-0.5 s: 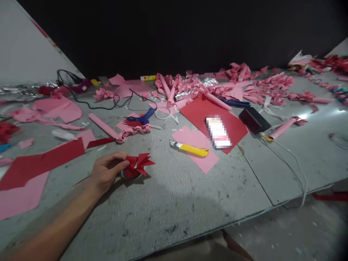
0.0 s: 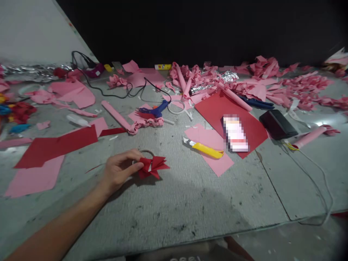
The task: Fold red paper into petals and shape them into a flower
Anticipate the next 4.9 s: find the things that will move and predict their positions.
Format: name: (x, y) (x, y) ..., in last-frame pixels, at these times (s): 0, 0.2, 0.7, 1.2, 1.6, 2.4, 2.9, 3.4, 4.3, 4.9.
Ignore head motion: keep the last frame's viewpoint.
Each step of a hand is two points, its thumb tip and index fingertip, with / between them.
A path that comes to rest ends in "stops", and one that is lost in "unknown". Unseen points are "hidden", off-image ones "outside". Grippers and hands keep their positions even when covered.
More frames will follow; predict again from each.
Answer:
red paper flower: (152, 167) (157, 170) (191, 171) (175, 160) (180, 164) (181, 166) (181, 168) (181, 164) (181, 166) (181, 167)
left hand: (143, 163)/(143, 164) (150, 165)/(150, 166) (188, 159)/(188, 160) (176, 152)/(175, 155) (177, 158)/(177, 160) (178, 160)/(178, 163) (178, 160)/(178, 164) (178, 158)/(177, 161) (177, 159)/(176, 162) (178, 161)/(178, 163)

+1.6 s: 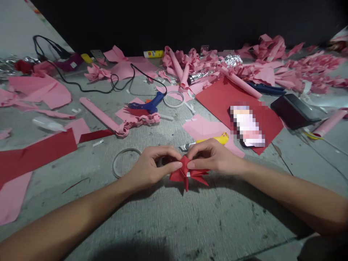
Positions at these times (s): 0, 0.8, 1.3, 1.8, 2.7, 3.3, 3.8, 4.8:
red paper flower: (187, 172) (189, 174) (189, 176) (188, 171) (188, 174) (189, 175) (187, 175) (187, 161)
right hand: (185, 168)/(188, 169) (183, 173)/(185, 170) (184, 168)/(186, 170) (188, 169)/(186, 168) (188, 173)/(188, 173) (188, 170)/(190, 175) (191, 168)/(191, 175) (186, 162)/(184, 162)

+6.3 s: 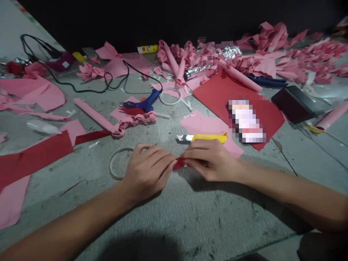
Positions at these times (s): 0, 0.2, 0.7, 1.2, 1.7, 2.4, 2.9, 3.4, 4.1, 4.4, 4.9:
red paper flower: (182, 163) (183, 161) (186, 166) (184, 166) (181, 156) (185, 152) (183, 149) (183, 152) (179, 164) stops
left hand: (172, 160)/(176, 162) (174, 159)/(174, 161) (175, 160)/(178, 160) (174, 161)/(177, 164) (167, 154)/(169, 156) (178, 162)/(180, 148) (178, 163)/(179, 150) (179, 168)/(176, 151) (174, 156)/(176, 157) stops
right hand: (187, 159)/(181, 164) (188, 158)/(180, 161) (186, 158)/(180, 163) (186, 159)/(182, 166) (181, 172)/(174, 147) (184, 158)/(180, 144) (186, 154)/(179, 143) (186, 158)/(178, 146) (186, 154)/(178, 152) (183, 156)/(179, 160) (184, 160)/(179, 162)

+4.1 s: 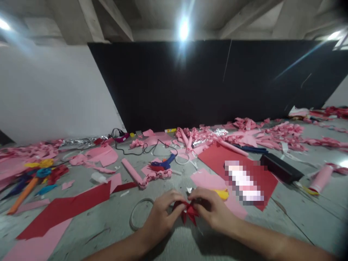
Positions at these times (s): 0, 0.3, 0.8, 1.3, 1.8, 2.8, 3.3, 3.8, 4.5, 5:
red paper flower: (188, 212) (187, 213) (187, 214) (190, 217) (191, 218) (189, 207) (190, 200) (190, 211) (187, 214) (189, 215)
left hand: (184, 203)/(186, 205) (184, 202)/(186, 205) (182, 203)/(185, 205) (183, 205)/(186, 206) (182, 207)/(186, 208) (179, 201)/(183, 200) (188, 209)/(182, 202) (188, 207)/(190, 206) (188, 205)/(184, 208) (189, 209)/(186, 211)
right hand: (194, 202)/(187, 200) (192, 205)/(188, 208) (192, 208)/(188, 211) (193, 210)/(193, 215) (191, 212)/(191, 217) (192, 206)/(189, 197) (191, 202)/(192, 195) (189, 216)/(188, 210) (195, 207)/(188, 201) (191, 219)/(194, 213)

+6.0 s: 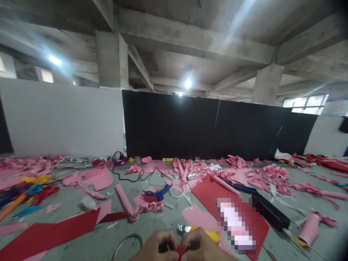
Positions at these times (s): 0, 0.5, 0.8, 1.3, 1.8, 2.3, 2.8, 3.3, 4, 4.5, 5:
red paper flower: (181, 252) (180, 251) (180, 254) outside outside (187, 260) outside (185, 252) (185, 252) stops
left hand: (180, 259)/(174, 254) outside/(174, 256) outside/(176, 259) outside/(176, 260) (183, 255)/(176, 260) (187, 248)/(182, 256) (185, 255)/(181, 260) (182, 250)/(182, 252) (181, 246)/(180, 250) (182, 248)/(181, 253) (181, 247)/(179, 253)

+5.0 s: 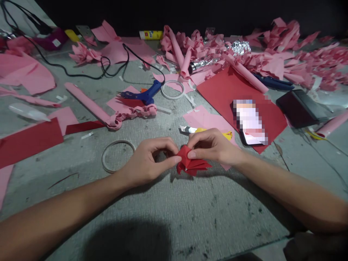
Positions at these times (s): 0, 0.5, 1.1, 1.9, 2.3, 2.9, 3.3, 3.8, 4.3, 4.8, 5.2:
red paper flower: (189, 161) (187, 162) (185, 162) (184, 162) (189, 161) (189, 160) (187, 161) (186, 163) (183, 164) (183, 163) (180, 161)
left hand: (181, 157)/(179, 161) (183, 158)/(182, 161) (181, 157)/(181, 160) (181, 156)/(181, 159) (180, 156)/(185, 157) (180, 156)/(182, 158) (177, 157)/(178, 162) (181, 156)/(177, 162) (177, 157)/(178, 160) (172, 157)/(171, 160) (172, 153)/(178, 154)
right hand: (185, 158)/(187, 156) (181, 158)/(183, 157) (185, 160)/(183, 156) (182, 157)/(181, 158) (185, 156)/(186, 156) (185, 156)/(186, 155) (183, 157)/(184, 159) (183, 160)/(182, 162) (188, 155)/(181, 160) (189, 156)/(180, 160) (185, 156)/(178, 156)

